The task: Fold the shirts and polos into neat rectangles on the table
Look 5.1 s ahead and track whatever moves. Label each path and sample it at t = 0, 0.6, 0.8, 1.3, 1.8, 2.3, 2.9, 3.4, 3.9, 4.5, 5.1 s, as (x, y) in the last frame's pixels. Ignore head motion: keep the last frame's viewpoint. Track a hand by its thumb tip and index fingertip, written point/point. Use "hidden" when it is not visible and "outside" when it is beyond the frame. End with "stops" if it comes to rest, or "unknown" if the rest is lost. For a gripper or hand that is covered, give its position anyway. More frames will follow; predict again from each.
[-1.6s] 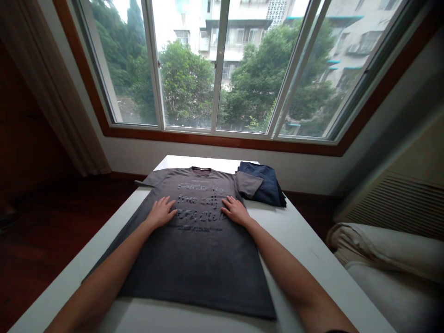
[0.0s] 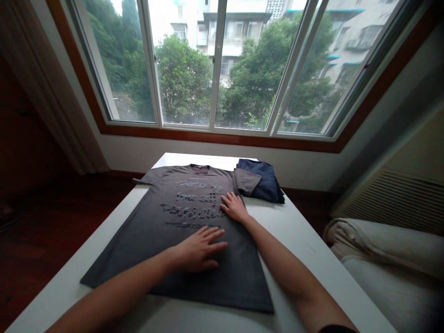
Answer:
left hand: (217, 267)/(228, 245) (166, 203)/(162, 197) (163, 201)/(158, 195) (159, 201)/(157, 196) (159, 202)/(157, 196) (159, 203)/(157, 196) (160, 203)/(157, 196) (165, 205)/(164, 197) (182, 214)/(183, 204) (202, 236)/(205, 219) (219, 267)/(227, 240)
right hand: (221, 205)/(222, 196) (192, 237)/(187, 220) (202, 222)/(200, 209) (202, 223)/(199, 209) (214, 210)/(214, 200) (220, 208)/(219, 198) (218, 210)/(216, 200) unknown

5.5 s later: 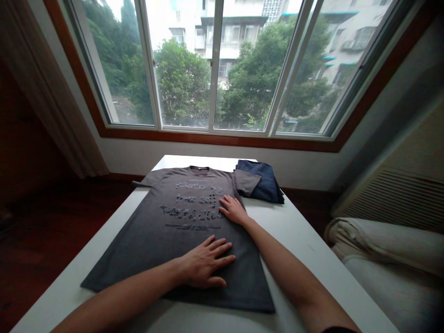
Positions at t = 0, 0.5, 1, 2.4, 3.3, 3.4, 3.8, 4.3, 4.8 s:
left hand: (227, 290)/(238, 259) (208, 235)/(208, 219) (211, 246)/(214, 225) (209, 243)/(210, 222) (213, 255)/(219, 231) (214, 258)/(220, 233) (219, 274)/(229, 245) (221, 294)/(238, 262) (221, 298)/(239, 270)

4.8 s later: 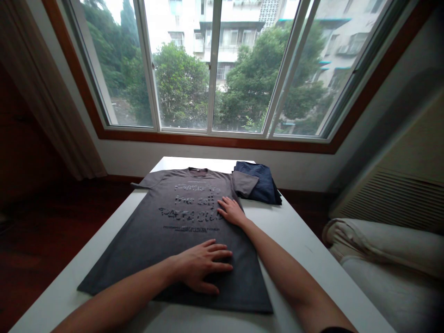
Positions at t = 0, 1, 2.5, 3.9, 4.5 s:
left hand: (219, 299)/(236, 271) (218, 273)/(228, 251) (253, 276)/(257, 250) (234, 252)/(237, 230) (194, 230)/(195, 214)
right hand: (218, 210)/(218, 201) (222, 207)/(220, 202) (234, 197)/(232, 199) stops

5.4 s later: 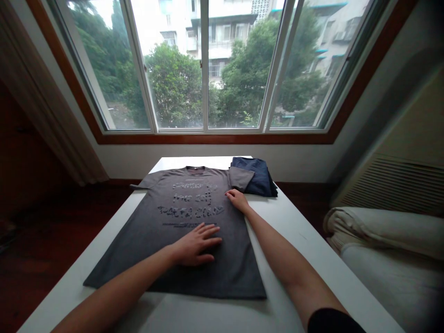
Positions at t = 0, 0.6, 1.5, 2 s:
left hand: (214, 262)/(224, 241) (181, 235)/(185, 217) (173, 216)/(174, 206) (155, 209)/(152, 202)

